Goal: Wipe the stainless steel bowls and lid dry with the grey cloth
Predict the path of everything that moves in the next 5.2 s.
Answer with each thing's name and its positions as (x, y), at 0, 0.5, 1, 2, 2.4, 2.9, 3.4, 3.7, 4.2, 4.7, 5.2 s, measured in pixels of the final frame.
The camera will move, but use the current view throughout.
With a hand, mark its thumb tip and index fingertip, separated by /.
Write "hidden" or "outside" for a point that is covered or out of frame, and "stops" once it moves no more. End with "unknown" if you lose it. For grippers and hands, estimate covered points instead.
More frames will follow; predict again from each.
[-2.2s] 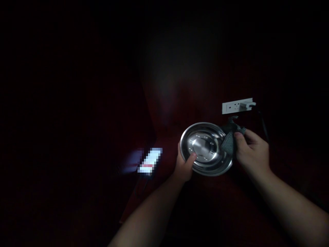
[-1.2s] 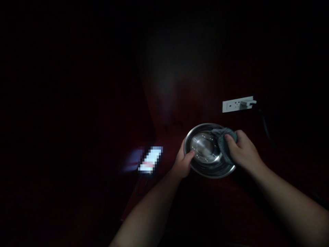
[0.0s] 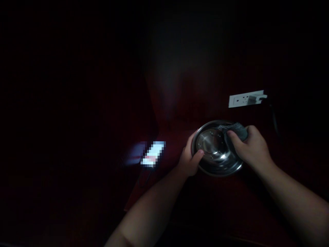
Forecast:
left hand: (205, 151)/(198, 131) (204, 150)/(199, 131) (208, 158)/(202, 131) (207, 160)/(203, 131) (206, 156)/(198, 130) (204, 155)/(197, 131) (202, 149)/(197, 132) (199, 146)/(196, 132) (199, 146)/(196, 132) (199, 147)/(195, 132) (198, 143)/(200, 131)

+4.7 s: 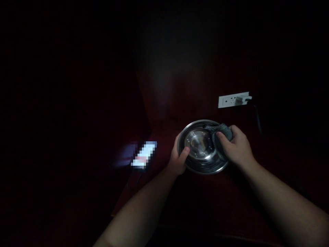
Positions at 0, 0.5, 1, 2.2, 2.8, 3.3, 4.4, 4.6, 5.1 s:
stainless steel bowl: (204, 147) (206, 150) (207, 166) (202, 145) (206, 161) (211, 179) (202, 147) stops
grey cloth: (221, 135) (221, 136) (213, 142) (219, 142) (217, 146) (216, 156) (218, 144) stops
left hand: (189, 147)/(186, 133) (188, 144)/(190, 132) (192, 150)/(198, 143) (186, 146)/(186, 135) (187, 151)/(193, 143) (191, 159)/(197, 156) (186, 152)/(186, 136) (185, 151)/(186, 135) (184, 151)/(185, 140)
right hand: (217, 133)/(225, 137) (216, 134)/(226, 139) (209, 144)/(216, 145) (213, 137)/(214, 136) (210, 140)/(211, 140) (205, 150)/(205, 149) (213, 135)/(213, 135) (212, 134)/(212, 136) (220, 130)/(217, 137)

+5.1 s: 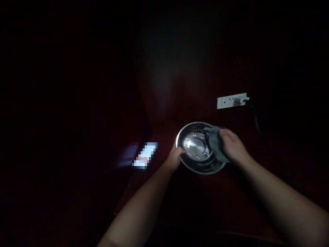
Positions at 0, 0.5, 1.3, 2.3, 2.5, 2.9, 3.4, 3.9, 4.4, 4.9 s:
stainless steel bowl: (202, 148) (203, 150) (206, 154) (208, 158) stops
left hand: (185, 151)/(186, 140) (185, 151)/(187, 136) (188, 153)/(190, 138) (191, 154)/(195, 137) (192, 154)/(195, 137) (191, 152)/(196, 138) stops
right hand: (219, 130)/(216, 137) (217, 131)/(216, 139) (216, 132)/(216, 139) (214, 133)/(215, 140) (214, 134)/(214, 139) (212, 134)/(213, 139) (212, 134)/(213, 139) (213, 135)/(213, 139) stops

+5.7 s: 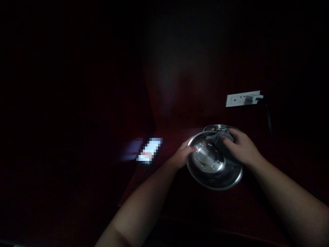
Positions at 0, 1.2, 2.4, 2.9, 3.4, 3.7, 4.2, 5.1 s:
stainless steel bowl: (215, 161) (211, 149) (218, 170) (219, 182) (215, 161) (213, 151) (214, 151) (216, 154)
grey cloth: (222, 140) (226, 142) hidden (219, 157) (223, 150) (226, 146) stops
left hand: (197, 150)/(201, 137) (193, 144)/(194, 134) (197, 148)/(200, 153) (198, 152)/(205, 158) (187, 136)/(205, 143) (184, 135)/(207, 143) (185, 137)/(212, 145) (187, 138)/(212, 148)
right hand: (221, 137)/(223, 141) (222, 131)/(221, 134) unknown

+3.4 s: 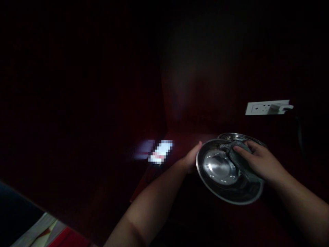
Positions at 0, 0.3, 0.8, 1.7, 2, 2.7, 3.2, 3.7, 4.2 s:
stainless steel bowl: (230, 172) (229, 160) (230, 161) (232, 164) (231, 166) (230, 163) (230, 161) (230, 166) (224, 154)
grey cloth: (241, 161) (244, 157) (242, 157) (244, 156) (244, 156) (246, 152) (241, 151) (227, 159) (223, 174)
left hand: (200, 141)/(220, 151) (197, 141)/(222, 151) (199, 143)/(228, 154) (201, 144)/(228, 157) (201, 143)/(229, 156) (200, 142)/(227, 154) (204, 145)/(227, 155) (214, 151)/(233, 164) (206, 146)/(228, 160)

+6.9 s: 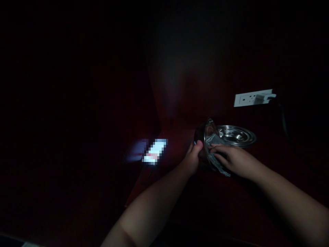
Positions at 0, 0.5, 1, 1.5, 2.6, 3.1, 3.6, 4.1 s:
stainless steel bowl: (207, 143) (213, 148) (212, 145) (208, 144) (204, 137) (199, 137) (199, 138) (195, 136)
grey cloth: (216, 154) (212, 141) (210, 149) (215, 163) (212, 156) (212, 156) (207, 154) (207, 151)
left hand: (199, 140)/(208, 137) (196, 139)/(216, 139) (195, 139)/(216, 145) (194, 139)/(210, 139) (189, 136)/(204, 136) (181, 134)/(198, 131) (180, 131)/(202, 131) (177, 132)/(198, 128)
right hand: (214, 154)/(209, 155) (213, 151)/(206, 136) (210, 160)/(199, 148) (212, 158)/(203, 159) (211, 158)/(203, 154) (213, 157)/(201, 151) (213, 160)/(201, 154) (216, 158)/(206, 144)

